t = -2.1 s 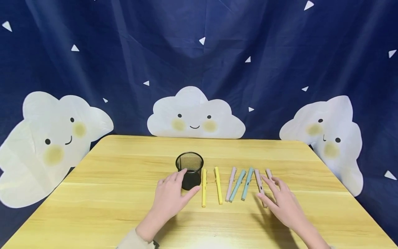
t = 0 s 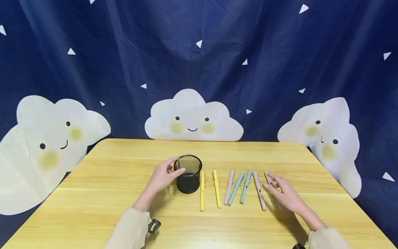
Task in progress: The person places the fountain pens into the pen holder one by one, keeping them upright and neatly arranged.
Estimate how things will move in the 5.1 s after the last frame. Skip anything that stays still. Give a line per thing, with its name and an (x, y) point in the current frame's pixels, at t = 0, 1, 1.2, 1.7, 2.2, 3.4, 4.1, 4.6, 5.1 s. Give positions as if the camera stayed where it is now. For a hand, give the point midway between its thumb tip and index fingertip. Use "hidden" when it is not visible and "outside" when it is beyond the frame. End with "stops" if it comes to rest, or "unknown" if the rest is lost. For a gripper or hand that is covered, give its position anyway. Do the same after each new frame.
pale pink fountain pen: (273, 190) (273, 190) (273, 190) (273, 190) (273, 189) (275, 184) (271, 182) (264, 178) (256, 174)
right hand: (266, 179) (268, 177) (268, 177) (268, 177) (269, 181) (271, 174) (266, 168) (260, 164) (254, 159)

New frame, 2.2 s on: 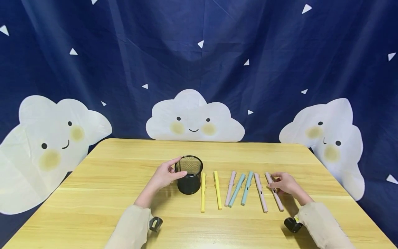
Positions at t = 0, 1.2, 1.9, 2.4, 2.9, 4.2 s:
pale pink fountain pen: (274, 191) (276, 186) (272, 183) (266, 179) (258, 176) (235, 166)
right hand: (271, 183) (273, 175) (268, 169) (262, 165) (255, 160) (235, 152)

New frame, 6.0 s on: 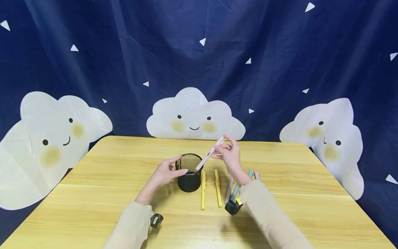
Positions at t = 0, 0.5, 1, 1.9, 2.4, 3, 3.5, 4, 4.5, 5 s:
pale pink fountain pen: (210, 153) (204, 156) (198, 160) (194, 167) (194, 169) (193, 169) (192, 169) (189, 168) stops
right hand: (218, 140) (210, 142) (203, 146) (195, 151) (194, 152) (194, 151) (194, 152) (197, 153) (204, 155) (210, 157)

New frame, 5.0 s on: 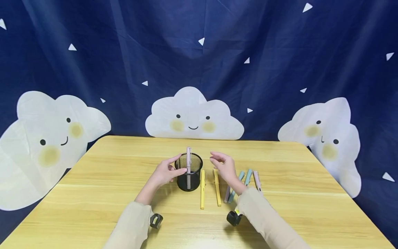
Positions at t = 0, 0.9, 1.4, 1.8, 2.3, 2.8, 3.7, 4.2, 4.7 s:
right hand: (210, 157) (223, 159) (231, 161) (236, 162) (243, 164) (249, 166) (257, 168) (259, 170) (258, 172)

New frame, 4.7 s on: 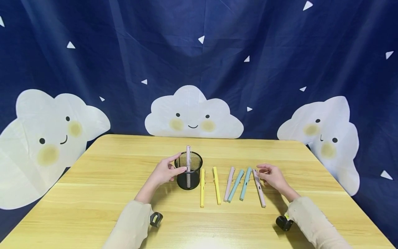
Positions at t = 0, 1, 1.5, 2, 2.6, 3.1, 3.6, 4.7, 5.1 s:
pale pink fountain pen: (259, 188) (259, 188) (259, 188) (260, 188) (261, 188) (262, 187) (262, 184) (253, 177) (247, 175)
right hand: (257, 171) (255, 175) (254, 176) (255, 176) (256, 176) (259, 177) (258, 175) (249, 165) (243, 163)

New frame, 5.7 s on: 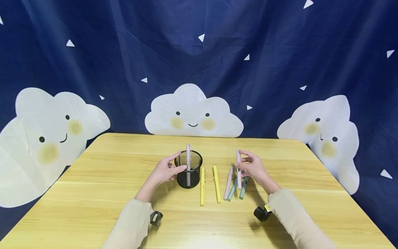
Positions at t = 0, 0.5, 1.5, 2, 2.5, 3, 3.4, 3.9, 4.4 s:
pale pink fountain pen: (239, 169) (232, 165) (218, 154) (217, 149) (210, 149) (208, 150) (204, 152) (199, 159) (197, 161)
right hand: (237, 159) (230, 153) (221, 142) (222, 139) (215, 138) (213, 139) (208, 142) (202, 145) (201, 147)

